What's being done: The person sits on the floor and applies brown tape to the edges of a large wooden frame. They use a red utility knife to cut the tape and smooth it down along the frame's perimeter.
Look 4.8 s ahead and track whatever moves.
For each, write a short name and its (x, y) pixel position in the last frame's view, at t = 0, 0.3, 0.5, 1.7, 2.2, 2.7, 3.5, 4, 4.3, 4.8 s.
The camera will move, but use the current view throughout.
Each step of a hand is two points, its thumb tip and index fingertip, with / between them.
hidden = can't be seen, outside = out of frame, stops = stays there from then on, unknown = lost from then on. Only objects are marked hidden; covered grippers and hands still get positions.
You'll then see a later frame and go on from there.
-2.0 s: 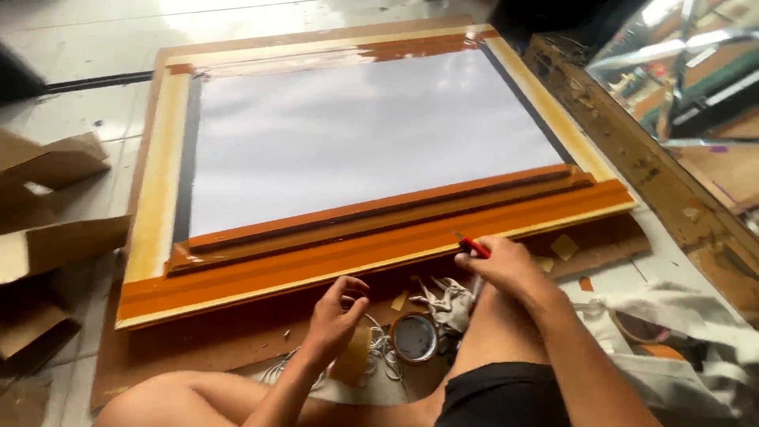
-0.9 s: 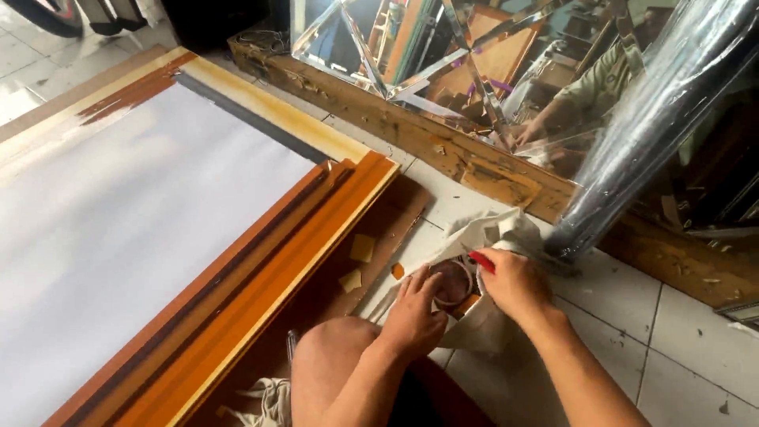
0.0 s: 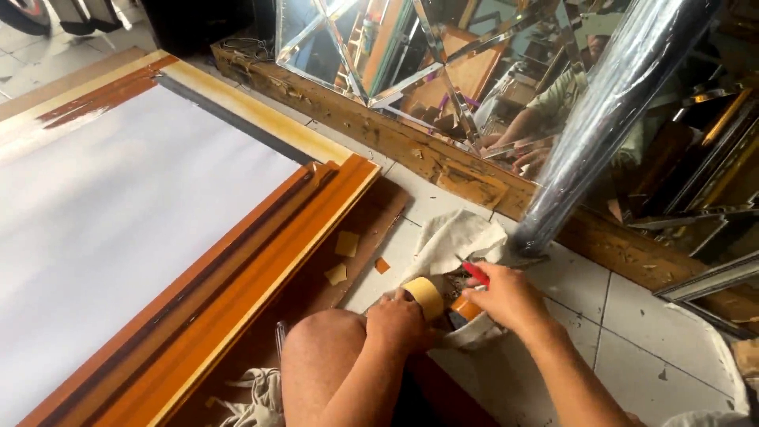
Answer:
red utility knife: (476, 273) (444, 251) (375, 264) outside outside outside (88, 415) (184, 304) (345, 197) (396, 159)
tan tape roll: (421, 299) (404, 262) (330, 275) outside outside outside outside outside (243, 310) (305, 238)
left hand: (446, 331)/(412, 309) (418, 287)/(411, 291) (346, 300)/(343, 293) outside outside outside outside outside/(107, 426) (236, 329)/(236, 293) (320, 226)/(302, 238)
right hand: (467, 293)/(468, 283) (412, 264)/(418, 257) (346, 271)/(344, 264) outside outside outside outside/(98, 413) (168, 325)/(179, 306) (316, 194)/(330, 183) (370, 160)/(381, 155)

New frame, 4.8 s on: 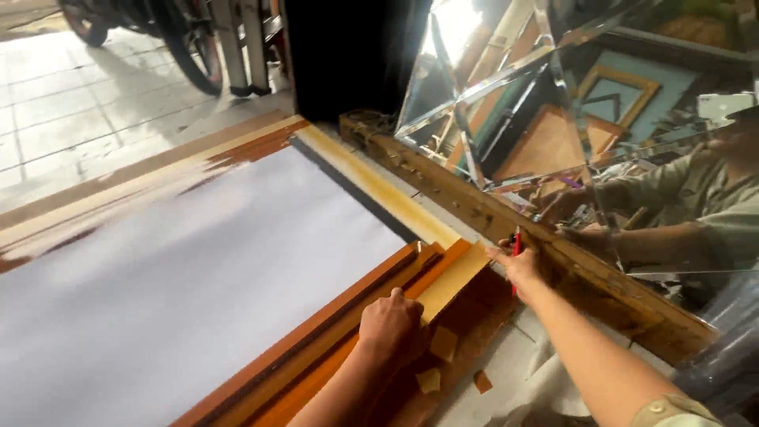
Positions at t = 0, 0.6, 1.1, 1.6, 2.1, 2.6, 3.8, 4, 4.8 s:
red utility knife: (517, 255) (516, 248) (513, 246) (507, 246) (524, 272) hidden (510, 339) stops
tan tape roll: (406, 323) (405, 319) (405, 318) (403, 319) (386, 329) (401, 319) hidden hidden hidden
left hand: (431, 321)/(409, 328) (409, 321)/(403, 325) (407, 321)/(401, 323) (402, 319)/(400, 324) (386, 333)/(399, 316) (418, 292)/(416, 286) (368, 353)/(371, 359) (369, 352)/(371, 354) (366, 360)/(371, 359)
right hand: (485, 249)/(498, 245) (486, 249)/(498, 247) (484, 247)/(495, 245) (477, 241)/(492, 246) (504, 267)/(506, 272) (468, 327)/(476, 297) (451, 334)/(424, 290) (445, 334)/(422, 291) (469, 266)/(472, 237)

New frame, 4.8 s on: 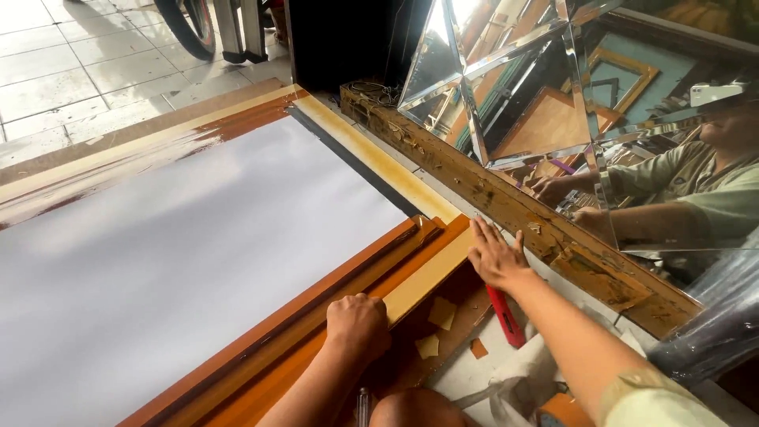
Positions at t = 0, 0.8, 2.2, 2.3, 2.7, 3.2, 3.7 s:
left hand: (367, 330)/(371, 329) (369, 326)/(372, 328) outside outside outside outside outside
right hand: (469, 243)/(472, 215) (468, 234)/(481, 214) outside/(178, 422) outside outside outside (304, 379)/(337, 331)

